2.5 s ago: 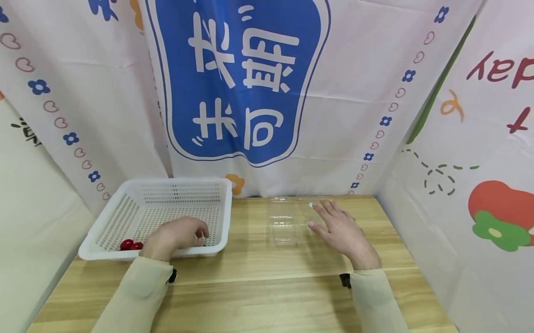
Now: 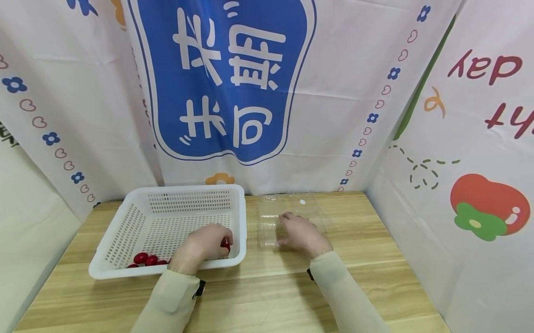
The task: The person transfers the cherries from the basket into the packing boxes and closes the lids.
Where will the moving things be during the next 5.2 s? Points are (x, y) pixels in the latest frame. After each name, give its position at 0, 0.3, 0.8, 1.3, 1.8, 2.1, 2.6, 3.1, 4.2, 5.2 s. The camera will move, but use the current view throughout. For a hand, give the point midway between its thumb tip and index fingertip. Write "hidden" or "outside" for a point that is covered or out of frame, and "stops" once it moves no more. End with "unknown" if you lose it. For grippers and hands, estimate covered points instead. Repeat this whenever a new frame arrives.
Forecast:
red cherry: (225, 243) (223, 235) (227, 223) (245, 218) (268, 226) (276, 234) (276, 244) (274, 247) (270, 247) (270, 247)
left hand: (222, 249) (220, 239) (225, 224) (241, 219) (264, 227) (271, 233) (269, 242) (268, 242) (230, 228) (203, 239)

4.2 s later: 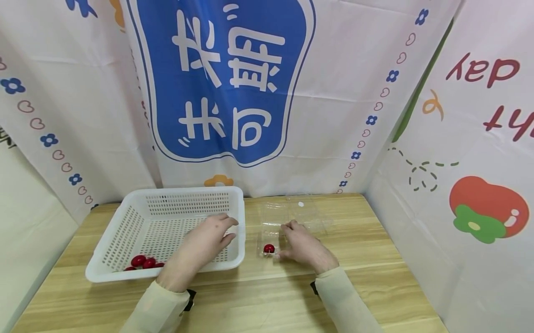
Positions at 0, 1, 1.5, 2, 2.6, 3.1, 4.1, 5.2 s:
red cherry: (196, 262) (196, 262) (196, 262) (197, 259) (200, 256) (207, 250) (228, 239) (248, 235)
left hand: (229, 230) (202, 241) (197, 253) (191, 260) (195, 259) (202, 255) (222, 244) (242, 237)

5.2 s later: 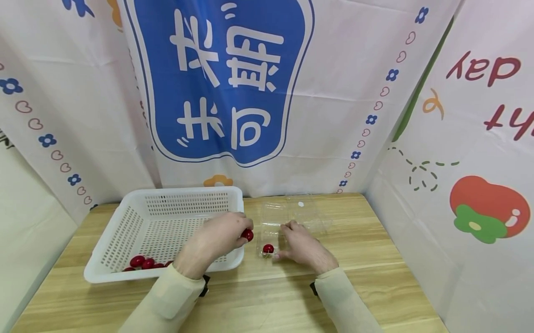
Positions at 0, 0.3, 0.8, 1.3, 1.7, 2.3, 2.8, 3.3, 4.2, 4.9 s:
red cherry: (247, 235) (257, 236) (269, 237) (271, 241) (275, 239) stops
left hand: (241, 237) (251, 238) (261, 239) (261, 239) (262, 238) (260, 243) (258, 251) (256, 240) (246, 222) (229, 220)

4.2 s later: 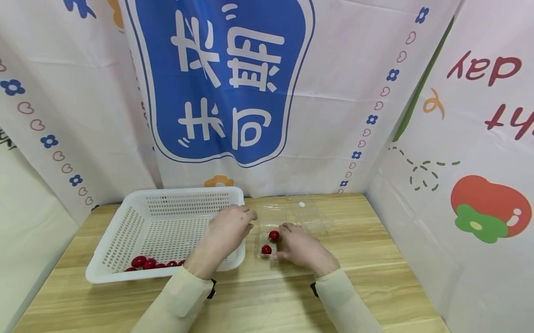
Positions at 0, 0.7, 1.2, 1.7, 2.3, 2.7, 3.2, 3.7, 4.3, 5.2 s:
red cherry: (182, 263) (182, 263) (182, 263) (182, 263) (182, 263) (182, 263) (185, 259) (189, 255) (201, 245) (222, 228)
left hand: (247, 222) (230, 221) (212, 225) (190, 232) (182, 254) (180, 264) (181, 265) (185, 262) (199, 251) (220, 232)

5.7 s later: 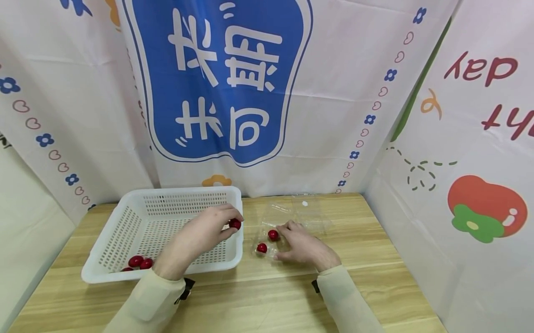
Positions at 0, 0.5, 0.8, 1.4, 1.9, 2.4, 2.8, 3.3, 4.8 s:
red cherry: (234, 224) (249, 224) (256, 226) (265, 234) (267, 237) (269, 240) stops
left hand: (233, 227) (248, 227) (254, 228) (261, 234) (262, 235) (262, 239) (261, 240) (259, 232) (208, 228)

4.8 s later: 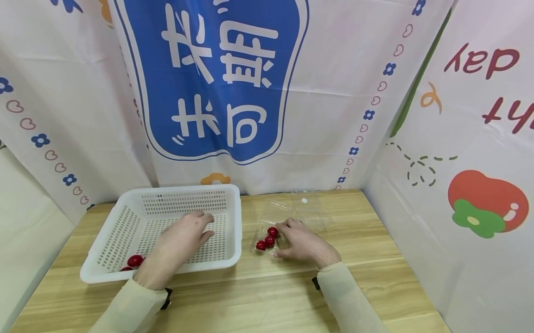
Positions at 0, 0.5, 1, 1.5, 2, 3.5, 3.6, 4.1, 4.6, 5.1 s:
red cherry: (167, 263) (167, 263) (167, 263) (168, 260) (169, 256) (195, 245) (199, 243) (213, 237) (224, 234) (239, 232)
left hand: (206, 227) (190, 235) (177, 246) (168, 257) (168, 260) (195, 243) (198, 242) (211, 236) (223, 233) (238, 230)

